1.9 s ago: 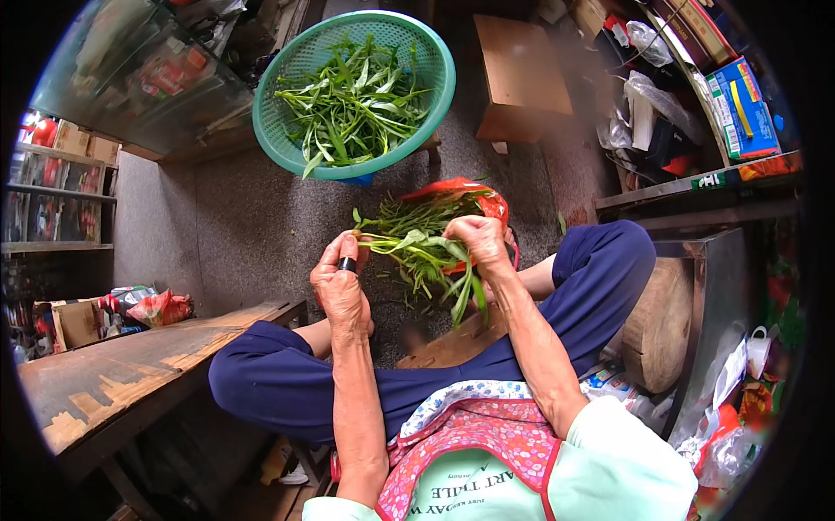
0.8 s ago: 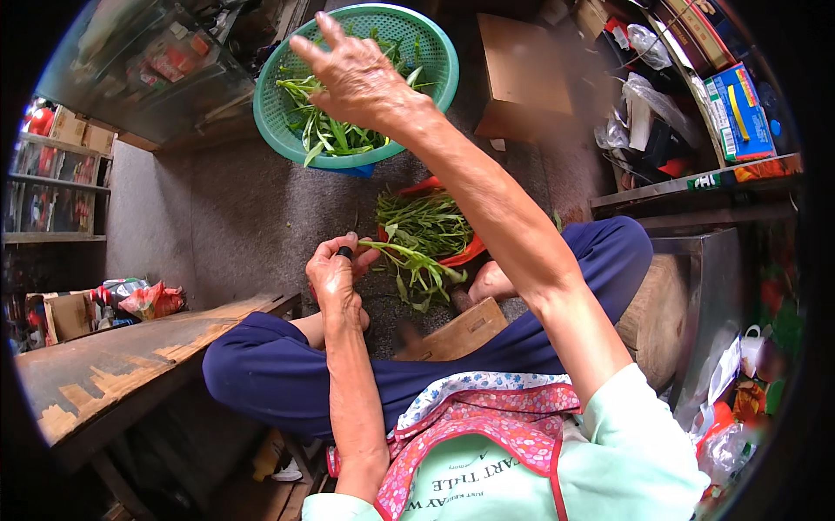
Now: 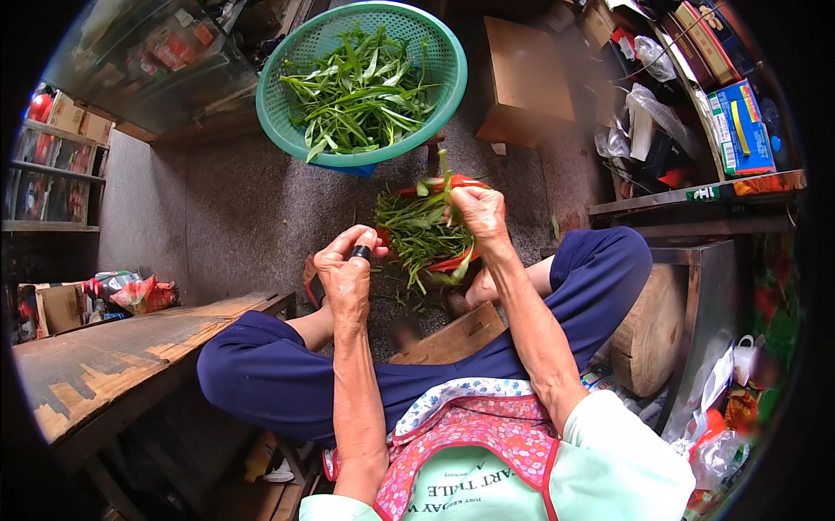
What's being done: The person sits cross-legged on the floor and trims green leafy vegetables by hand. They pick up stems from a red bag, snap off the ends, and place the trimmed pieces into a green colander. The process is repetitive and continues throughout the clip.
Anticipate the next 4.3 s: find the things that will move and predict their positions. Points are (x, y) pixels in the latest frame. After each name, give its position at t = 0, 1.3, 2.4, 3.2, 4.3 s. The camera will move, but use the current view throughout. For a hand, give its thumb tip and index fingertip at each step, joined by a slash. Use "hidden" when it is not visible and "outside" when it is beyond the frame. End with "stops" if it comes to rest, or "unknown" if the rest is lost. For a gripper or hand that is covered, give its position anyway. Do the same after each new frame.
leafy green stem: (450, 202) (311, 38) hidden hidden hidden
leafy green stem: hidden hidden (412, 252) (415, 220) (421, 252)
left hand: (370, 232)/(373, 227) (353, 252)/(354, 230) (375, 266)/(378, 261) (364, 253)/(359, 245) (394, 265)/(397, 260)
right hand: (451, 191)/(444, 202) (286, 37)/(294, 21) (457, 266)/(445, 243) (452, 222)/(448, 210) (432, 247)/(430, 240)

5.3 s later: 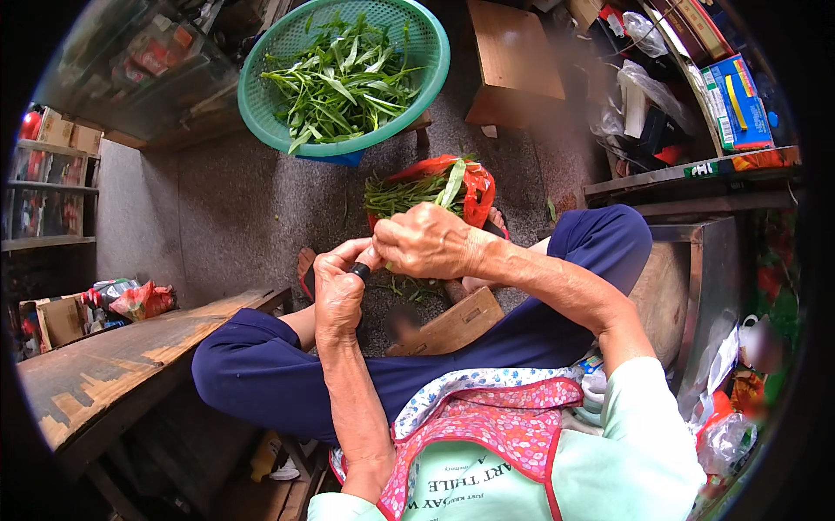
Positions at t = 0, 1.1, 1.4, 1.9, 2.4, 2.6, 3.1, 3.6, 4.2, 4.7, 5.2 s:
leafy green stem: hidden (423, 236) (400, 207) (402, 214) (425, 228) (419, 243) (414, 248) (433, 289) (444, 316) (427, 274) (401, 187)
left hand: (379, 248)/(386, 242) (415, 274)/(418, 269) (366, 260)/(364, 245) (365, 256)/(361, 239) (381, 263)/(382, 248) (378, 265)/(378, 248) (383, 258)/(383, 252) (395, 268)/(394, 270) (409, 286)/(413, 287) (381, 262)/(386, 266) (317, 235)/(327, 233)
right hand: (385, 258)/(387, 244) (425, 209)/(421, 208) (452, 203)/(445, 201) (427, 204)/(419, 200) (456, 171)/(453, 169) (433, 229)/(423, 222) (424, 241)/(430, 236) (407, 247)/(410, 242) (423, 279)/(417, 289) (402, 260)/(403, 252) (378, 111)/(385, 105)

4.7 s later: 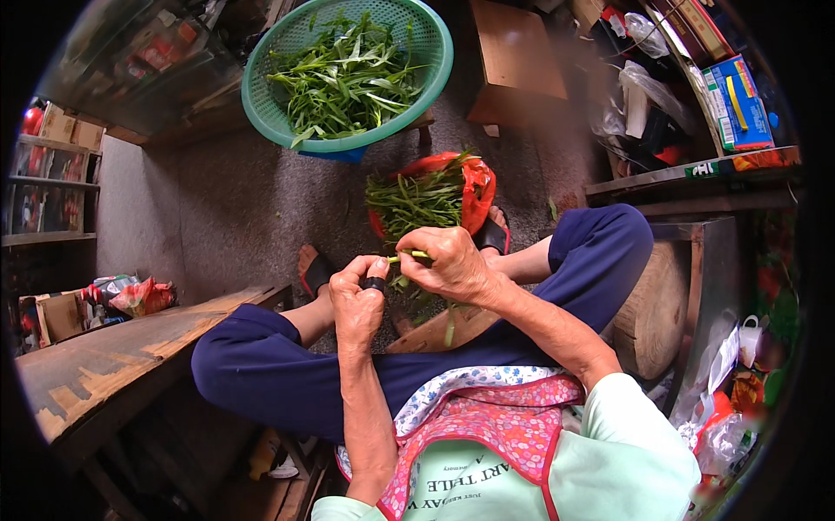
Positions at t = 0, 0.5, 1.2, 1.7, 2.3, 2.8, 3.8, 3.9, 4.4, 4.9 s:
leafy green stem: (428, 271) (404, 181) hidden hidden hidden hidden hidden hidden hidden hidden
leafy green stem: hidden hidden (415, 219) (434, 249) (415, 221) (413, 237) hidden hidden hidden hidden
left hand: (382, 258)/(388, 263) (319, 231)/(328, 229) (400, 234)/(404, 224) (334, 225)/(340, 221) (362, 228)/(360, 217) (392, 238)/(395, 242) (368, 248)/(360, 237) (369, 246)/(363, 237) (376, 234)/(374, 230) (401, 226)/(398, 222)
right hand: (404, 257)/(404, 249) (381, 105)/(389, 100) (420, 222)/(403, 203) (445, 204)/(441, 184) (427, 224)/(425, 223) (425, 222)/(429, 218) (338, 42)/(340, 26) (349, 55)/(353, 42) (416, 193)/(416, 190) (412, 230)/(408, 225)

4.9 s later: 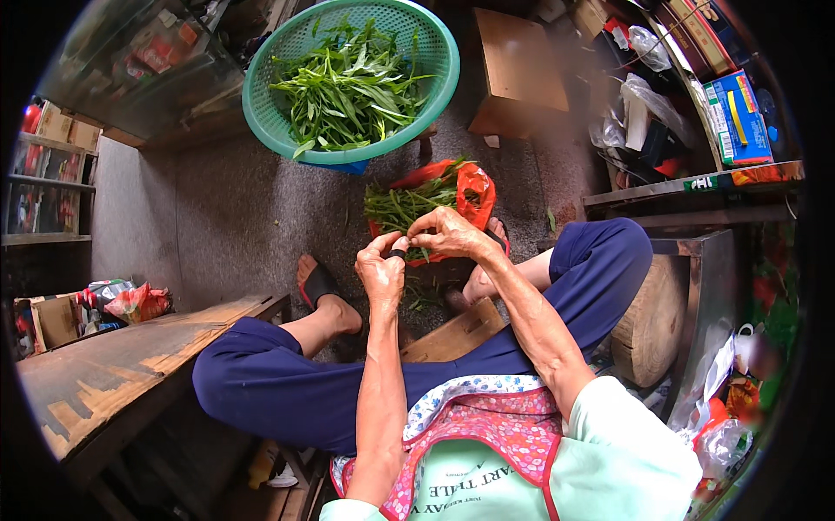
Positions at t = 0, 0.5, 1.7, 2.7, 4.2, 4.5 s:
left hand: (404, 238)/(400, 234) (348, 235)/(357, 235) (357, 236)/(351, 227) (364, 240)/(366, 238) (373, 263)/(368, 255) (385, 247)/(386, 243)
right hand: (414, 242)/(409, 237) (475, 223)/(472, 214) (446, 238)/(447, 234) (441, 227)/(445, 233) (400, 125)/(403, 114) (433, 216)/(433, 211)

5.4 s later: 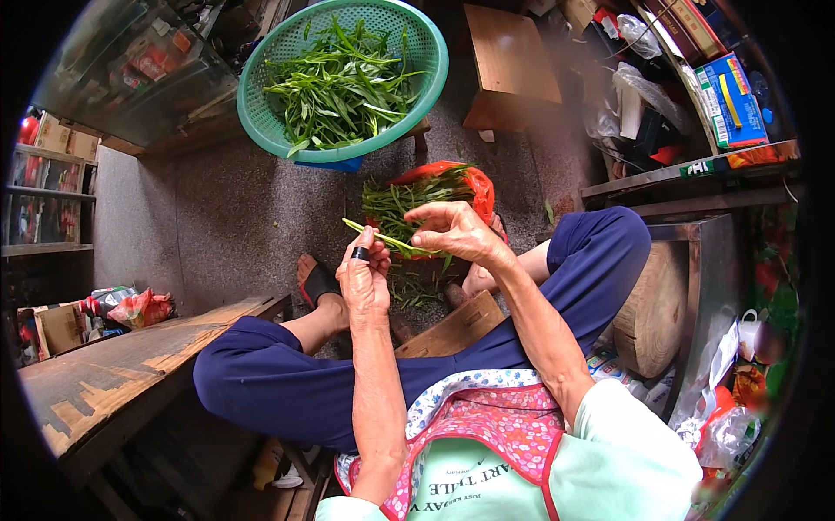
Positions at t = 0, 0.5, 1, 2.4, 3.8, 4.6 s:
leafy green stem: (398, 244) (424, 261) (441, 249) hidden hidden hidden
leafy green stem: hidden hidden hidden (431, 185) (424, 244) (428, 225)
left hand: (365, 232)/(369, 229) (373, 237)/(367, 224) (391, 251)/(396, 243) (360, 221)/(381, 214) (372, 256)/(376, 259) (389, 246)/(395, 249)
right hand: (414, 236)/(406, 220) (416, 246)/(409, 246) (436, 228)/(430, 225) (430, 193)/(427, 194) (432, 241)/(433, 235) (437, 216)/(443, 225)

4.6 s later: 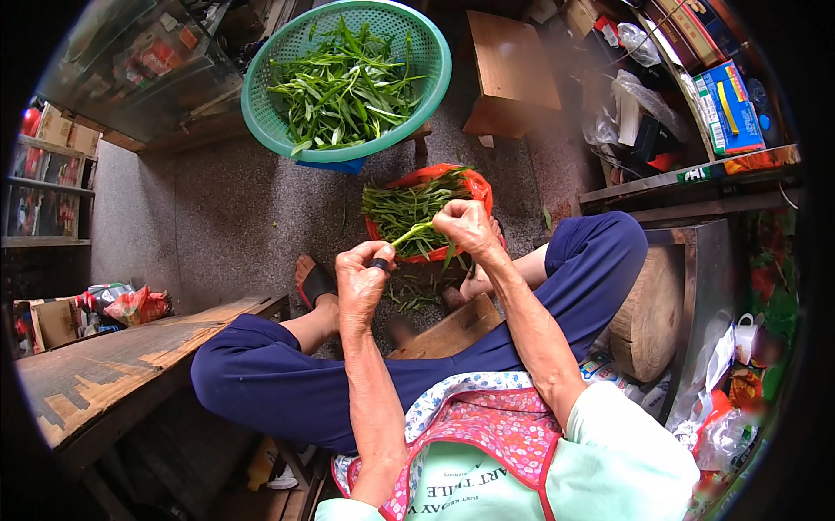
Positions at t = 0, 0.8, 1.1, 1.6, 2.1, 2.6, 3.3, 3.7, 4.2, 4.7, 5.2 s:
leafy green stem: (428, 228) (354, 79) hidden hidden hidden hidden hidden hidden hidden hidden hidden
leafy green stem: hidden hidden hidden (408, 212) (405, 256) (399, 244) (418, 254) (396, 264) (329, 89) hidden hidden
left hand: (389, 247)/(395, 250) (346, 240)/(351, 244) (376, 262)/(364, 255) (376, 241)/(375, 237) (364, 235)/(364, 233) (361, 240)/(353, 236) (355, 240)/(354, 237) (364, 241)/(367, 240) (367, 270)/(355, 265) (386, 253)/(382, 251) (377, 250)/(374, 245)
right hand: (437, 219)/(442, 228) (355, 99)/(351, 94) (347, 127)/(346, 113) (404, 206)/(406, 200) (402, 196)/(399, 190) (412, 251)/(413, 244) (456, 200)/(448, 210) (378, 251)/(393, 251) (320, 28)/(332, 3) (411, 217)/(414, 202) (416, 194)/(420, 194)

